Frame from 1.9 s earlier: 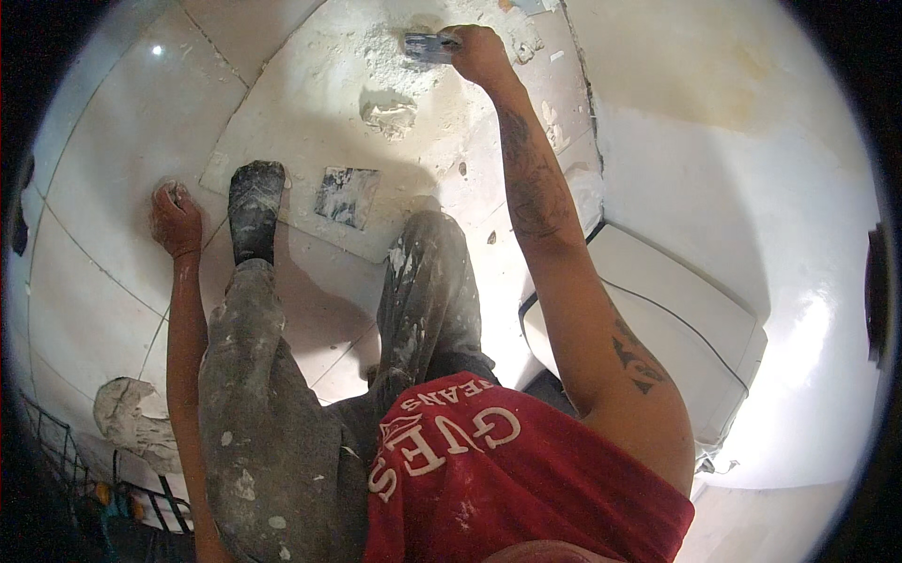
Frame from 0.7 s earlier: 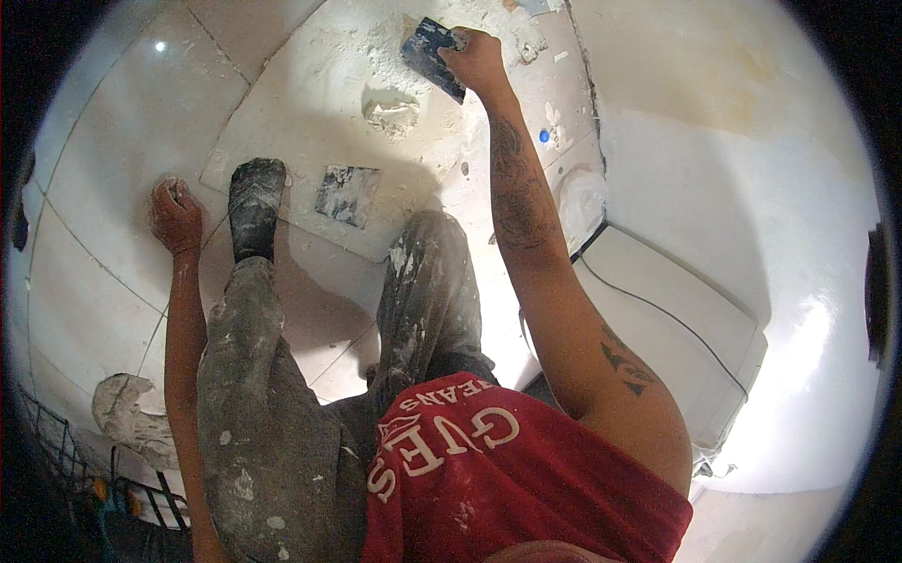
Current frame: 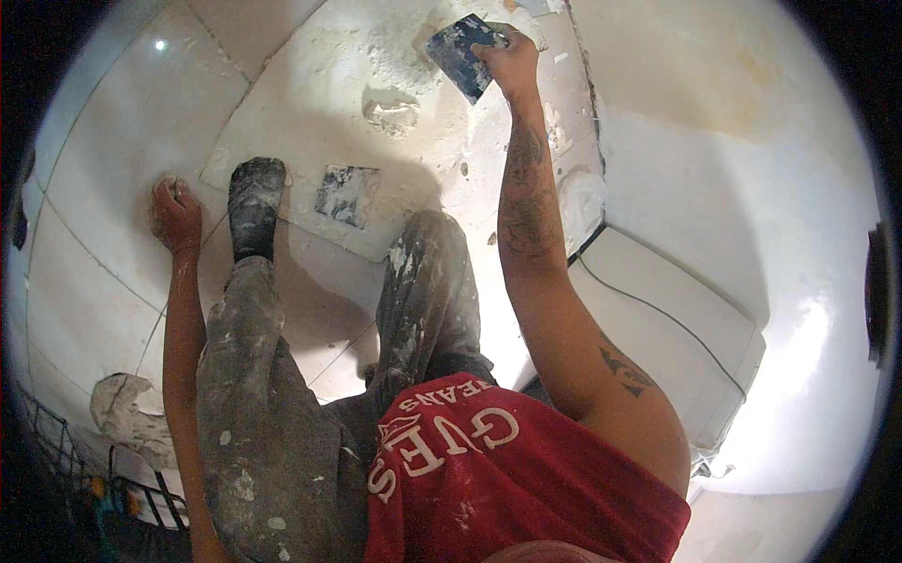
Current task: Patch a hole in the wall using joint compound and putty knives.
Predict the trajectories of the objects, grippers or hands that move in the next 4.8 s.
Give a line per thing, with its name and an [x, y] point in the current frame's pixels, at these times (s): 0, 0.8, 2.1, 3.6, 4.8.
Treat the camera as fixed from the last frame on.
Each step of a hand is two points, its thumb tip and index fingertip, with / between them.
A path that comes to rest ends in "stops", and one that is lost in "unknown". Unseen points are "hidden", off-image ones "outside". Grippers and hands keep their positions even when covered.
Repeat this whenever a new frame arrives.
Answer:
dark flat putty scraper: [462, 53] [430, 48] [462, 16] [451, 35] [441, 35]
right hand: [473, 48]/[482, 33] [444, 39]/[458, 18] [475, 16]/[483, 3] [474, 47]/[460, 32] [465, 47]/[449, 29]

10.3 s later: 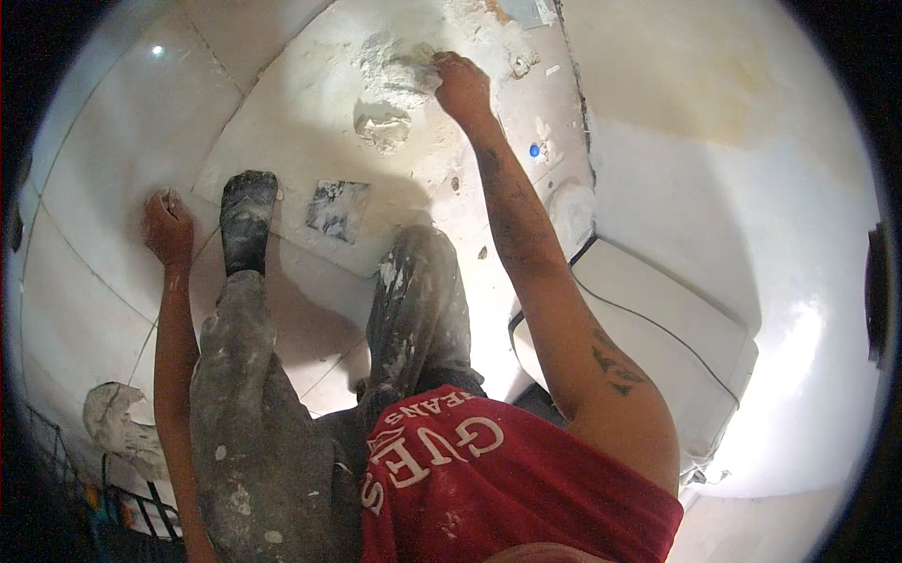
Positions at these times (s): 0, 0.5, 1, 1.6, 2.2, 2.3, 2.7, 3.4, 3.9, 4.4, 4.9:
dark flat putty scraper: [421, 69] [430, 59] [431, 53] [417, 72] [419, 62] [424, 55] [422, 56] [425, 57] [414, 60] stops
left hand: [172, 195]/[163, 193] [173, 193]/[162, 191] [173, 194]/[164, 190] [173, 194]/[164, 190] [172, 194]/[161, 191] [174, 193]/[163, 190] [172, 194]/[161, 190] [168, 150]/[144, 142] [288, 162]/[281, 132] [287, 184]/[280, 154] [291, 184]/[282, 155]
right hand: [449, 81]/[438, 60] [453, 72]/[444, 52] [451, 69]/[442, 48] [439, 86]/[429, 68] [441, 72]/[432, 53] [441, 70]/[436, 50] [444, 65]/[436, 46] [452, 71]/[442, 50] [430, 70]/[432, 52] [436, 73]/[434, 55] [443, 67]/[435, 51]

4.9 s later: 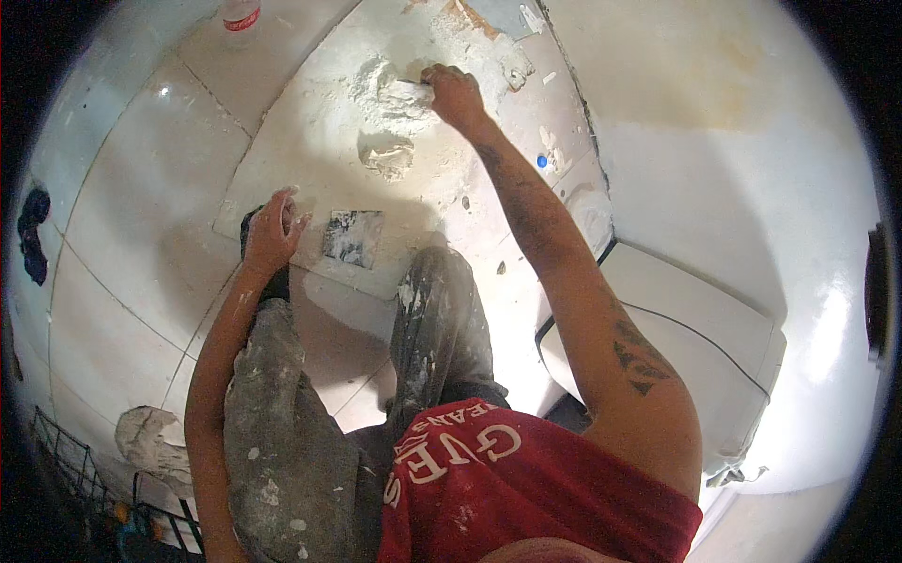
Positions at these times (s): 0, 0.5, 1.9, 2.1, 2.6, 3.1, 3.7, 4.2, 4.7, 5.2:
dark flat putty scraper: [413, 87] [428, 86] [437, 89] [438, 80] [449, 92] [448, 95] [444, 95] [445, 94] [446, 91] [420, 78]
clear water bottle with blue label: hidden hidden hidden [138, 106] [333, 91] [359, 93] [364, 96] [362, 97] [362, 95] [242, 94]
left hand: [305, 217]/[293, 190] [292, 210]/[271, 181] unknown
right hand: [437, 90]/[427, 75] [449, 92]/[436, 78] [458, 102]/[441, 85] [456, 86]/[449, 74] [453, 93]/[463, 78] [454, 94]/[461, 88] [446, 96]/[456, 81] [447, 95]/[456, 80] [451, 90]/[453, 87] [427, 86]/[425, 70]

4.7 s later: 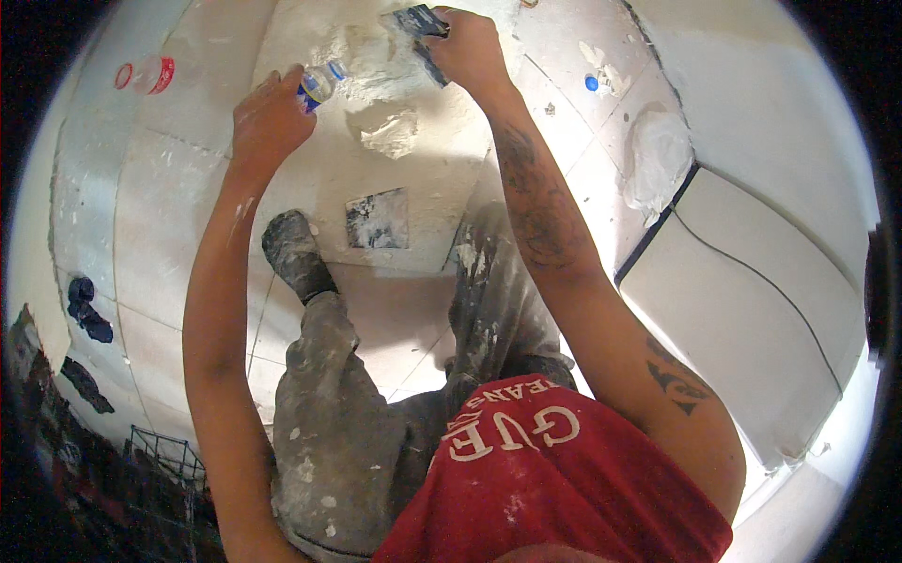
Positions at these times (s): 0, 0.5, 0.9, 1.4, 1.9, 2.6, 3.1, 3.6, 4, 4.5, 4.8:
dark flat putty scraper: [423, 38] [385, 34] [385, 35] [385, 35] [380, 44] [360, 41] [358, 49] [384, 57] [402, 56] [400, 62] [394, 44]
clear water bottle with blue label: [314, 87] [175, 169] [113, 226] [115, 225] [116, 228] [125, 216] stops
left hand: [298, 106]/[296, 72] [217, 152]/[169, 148] [136, 196]/[111, 212] [134, 199]/[111, 216] [138, 197]/[113, 212] [160, 201]/[130, 213] [185, 218]/[156, 229] [191, 222]/[165, 224] stops
right hand: [428, 35]/[432, 29] [398, 40]/[386, 22] [417, 30]/[387, 19] [412, 27]/[380, 18] [409, 30]/[377, 24] [383, 25]/[359, 20] [385, 33]/[356, 31] [417, 50]/[392, 42] [432, 54]/[410, 43] [434, 52]/[408, 42] [422, 42]/[402, 30]

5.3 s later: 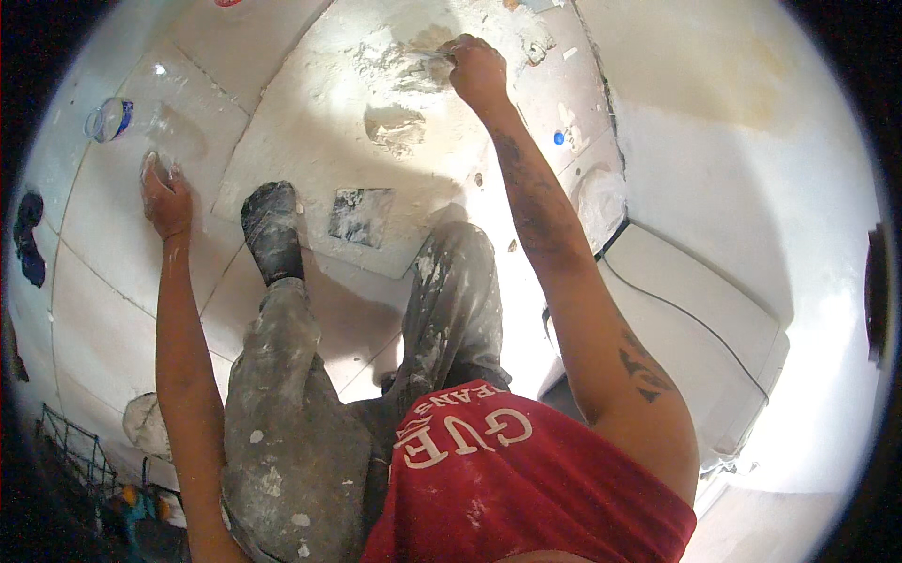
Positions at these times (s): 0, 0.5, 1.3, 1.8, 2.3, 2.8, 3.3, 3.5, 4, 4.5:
dark flat putty scraper: [433, 58] [436, 61] [440, 62] [447, 62] [423, 79] [435, 74] [426, 70] [438, 63] [431, 69] [425, 61]
right hand: [461, 63]/[448, 51] [458, 60]/[447, 49] [458, 66]/[447, 50] [470, 70]/[457, 55] [450, 84]/[437, 70] [463, 77]/[448, 62] [447, 81]/[437, 65] [455, 71]/[447, 58] [458, 75]/[448, 57] [445, 76]/[441, 59]

